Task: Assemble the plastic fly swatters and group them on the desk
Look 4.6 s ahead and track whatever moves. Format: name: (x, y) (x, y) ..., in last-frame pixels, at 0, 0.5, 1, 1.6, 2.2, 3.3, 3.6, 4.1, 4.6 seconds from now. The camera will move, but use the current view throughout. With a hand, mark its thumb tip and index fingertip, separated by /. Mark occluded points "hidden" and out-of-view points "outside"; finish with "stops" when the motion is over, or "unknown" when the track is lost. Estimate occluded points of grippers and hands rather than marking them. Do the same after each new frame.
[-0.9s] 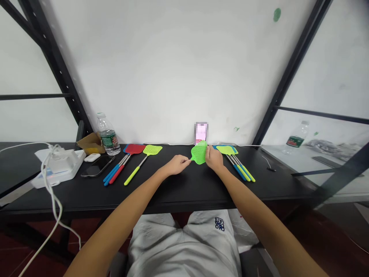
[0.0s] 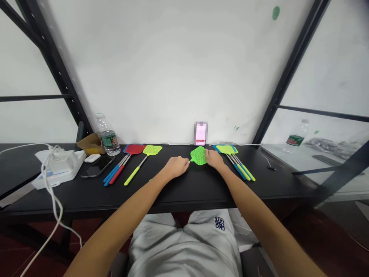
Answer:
telescopic metal swatter rod: (189, 162) (183, 156) (185, 159) (184, 158) (187, 158) (193, 154) stops
left hand: (189, 163)/(185, 167) (183, 158)/(179, 162) (184, 162)/(182, 165) (185, 161)/(183, 165) (186, 161)/(183, 164) (186, 160)/(183, 163) stops
right hand: (205, 149)/(206, 156) (210, 151)/(211, 155) (209, 152)/(210, 153) (187, 161)/(186, 161) (191, 158)/(190, 157) (203, 150)/(202, 151) (205, 150)/(204, 149) stops

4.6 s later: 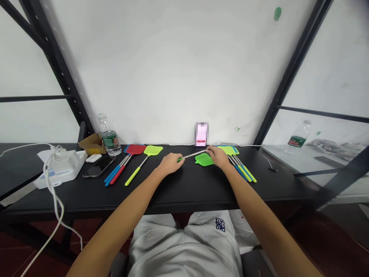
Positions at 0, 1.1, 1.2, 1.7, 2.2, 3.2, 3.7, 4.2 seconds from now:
left hand: (184, 160)/(182, 162) (178, 158)/(175, 160) (178, 157)/(174, 161) (177, 157)/(173, 160) (177, 156)/(172, 160) (177, 156)/(174, 160) (177, 158)/(176, 160) (178, 159)/(179, 159)
right hand: (207, 150)/(206, 151) (202, 153)/(210, 159) (202, 153)/(210, 159) (200, 153)/(209, 160) (200, 154)/(208, 160) (206, 147)/(209, 155) (209, 145)/(210, 153) (208, 145)/(210, 153)

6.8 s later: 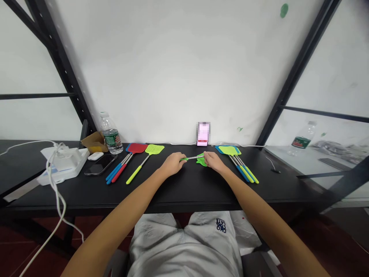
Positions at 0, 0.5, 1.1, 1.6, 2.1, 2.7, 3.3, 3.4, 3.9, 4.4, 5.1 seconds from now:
green fly swatter head: (203, 161) (203, 161) (199, 159) (197, 162) (197, 162) (200, 161) (201, 160) (200, 161) (196, 163) (195, 160) (202, 152)
green swatter handle grip: (183, 159) (183, 159) (164, 170) (164, 167) (163, 167) (161, 169) (160, 168) (160, 169) (158, 170) (157, 172) (155, 173)
telescopic metal swatter rod: (195, 157) (196, 157) (192, 161) (191, 159) (192, 159) (190, 160) (189, 162) (189, 162) (190, 163) (189, 161) (187, 156)
right hand: (202, 151)/(207, 159) (202, 151)/(206, 160) (195, 156)/(198, 165) (195, 155)/(199, 164) (196, 155)/(200, 163) (202, 152)/(206, 160) (203, 159)/(210, 160) (202, 160)/(209, 161) (199, 162)/(204, 163) (199, 159)/(204, 162) (210, 149)/(209, 153)

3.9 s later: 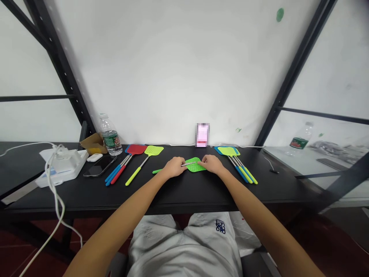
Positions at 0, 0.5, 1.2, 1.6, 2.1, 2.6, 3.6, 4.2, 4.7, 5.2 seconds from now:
green fly swatter head: (195, 164) (194, 161) (201, 153) (201, 152) (201, 153) (201, 153) (199, 154) (198, 152) stops
left hand: (186, 167)/(184, 168) (185, 167)/(183, 167) (185, 160)/(181, 166) (186, 160)/(180, 167) stops
right hand: (198, 163)/(203, 164) (198, 160)/(203, 163) (209, 150)/(209, 154) (209, 150)/(208, 153) (209, 150)/(208, 154) (205, 151)/(209, 155) (203, 153)/(204, 154) (201, 155)/(202, 149) stops

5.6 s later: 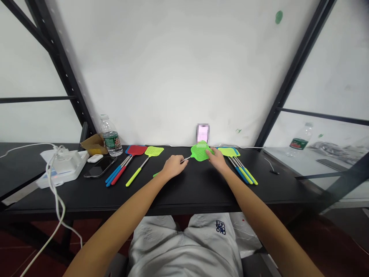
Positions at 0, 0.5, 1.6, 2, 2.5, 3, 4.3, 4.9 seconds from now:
green fly swatter head: (200, 152) (215, 147) (227, 140) (227, 139) (224, 139) (219, 143) (225, 144) (223, 144)
green swatter handle grip: (157, 175) (182, 162) (192, 163) (193, 163) (192, 163) (191, 164) (188, 165) (188, 167)
telescopic metal swatter rod: (187, 158) (197, 155) (207, 154) (206, 153) (205, 154) (201, 157) stops
left hand: (188, 161)/(183, 166) (188, 162)/(184, 166) (191, 168)/(188, 170) (191, 168)/(188, 170) (191, 168)/(188, 170) (194, 167)/(187, 172) stops
right hand: (206, 150)/(206, 152) (222, 141)/(224, 147) (218, 141)/(216, 147) (217, 141)/(213, 146) (214, 143)/(211, 148) (206, 149)/(210, 154) (211, 148)/(219, 152) (215, 145)/(218, 151)

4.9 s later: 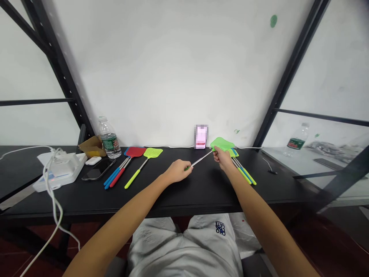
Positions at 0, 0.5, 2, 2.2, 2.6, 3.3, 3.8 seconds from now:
green fly swatter head: (221, 145) (214, 146) (213, 138) (213, 137) (215, 139) (224, 148) (226, 151)
green swatter handle grip: (187, 168) (187, 169) (204, 169) (218, 170) (232, 171) hidden hidden
telescopic metal swatter rod: (202, 158) (198, 160) (208, 154) (216, 155) (223, 154) (232, 157) (233, 158)
right hand: (214, 146)/(217, 152) (205, 150)/(209, 154) (206, 148)/(208, 155) (213, 148)/(213, 155) (220, 150)/(221, 154) (233, 161)/(234, 158) (233, 161)/(236, 158)

